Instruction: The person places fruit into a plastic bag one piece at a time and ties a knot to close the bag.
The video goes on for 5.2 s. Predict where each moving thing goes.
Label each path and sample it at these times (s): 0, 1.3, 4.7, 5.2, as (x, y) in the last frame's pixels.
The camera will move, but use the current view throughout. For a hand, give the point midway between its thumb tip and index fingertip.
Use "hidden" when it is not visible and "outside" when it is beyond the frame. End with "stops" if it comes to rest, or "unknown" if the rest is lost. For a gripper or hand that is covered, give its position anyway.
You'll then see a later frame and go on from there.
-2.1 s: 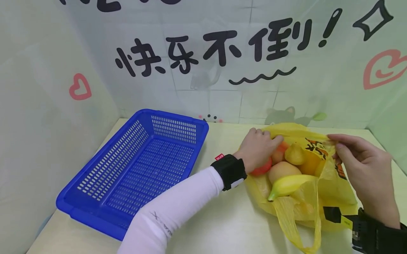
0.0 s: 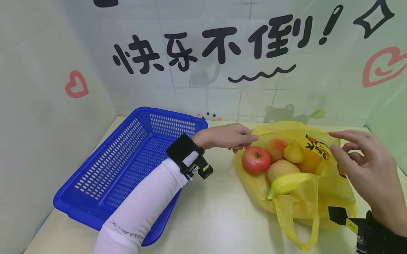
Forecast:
yellow plastic bag: (299, 179) (295, 176) (280, 196) (272, 194)
left hand: (247, 144) (236, 138) (239, 166) (225, 147)
right hand: (322, 141) (285, 241) (389, 112) unknown

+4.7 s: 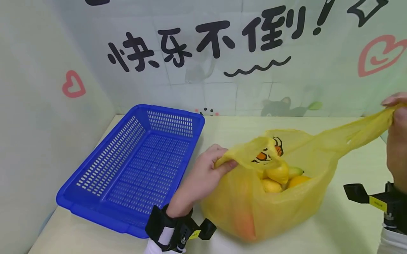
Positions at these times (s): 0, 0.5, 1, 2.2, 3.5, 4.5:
yellow plastic bag: (273, 187) (267, 186) (264, 185) (268, 182) (259, 183) (250, 184)
left hand: (235, 160) (221, 141) (209, 132) (225, 135) (236, 134) (261, 137)

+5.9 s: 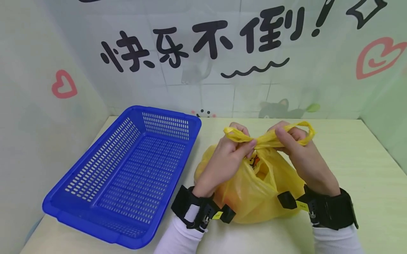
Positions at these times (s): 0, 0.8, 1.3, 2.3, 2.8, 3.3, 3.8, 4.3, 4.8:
left hand: (249, 141) (242, 137) (252, 144) (251, 154) (248, 156) (249, 156) (246, 152) (235, 139) (233, 148)
right hand: (263, 136) (259, 145) (261, 147) (252, 161) (251, 164) (254, 166) (248, 159) (247, 147) (245, 146)

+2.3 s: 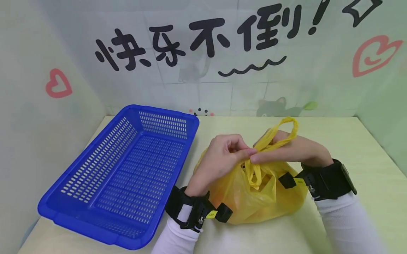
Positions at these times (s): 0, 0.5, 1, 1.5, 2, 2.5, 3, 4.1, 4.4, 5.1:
left hand: (249, 153) (246, 155) (247, 155) (244, 151) (233, 138) (231, 147) (234, 145) (230, 130) (229, 133) (226, 133)
right hand: (251, 160) (250, 163) (252, 165) (246, 158) (245, 146) (243, 145) (244, 144) (256, 159) (262, 156) (273, 159)

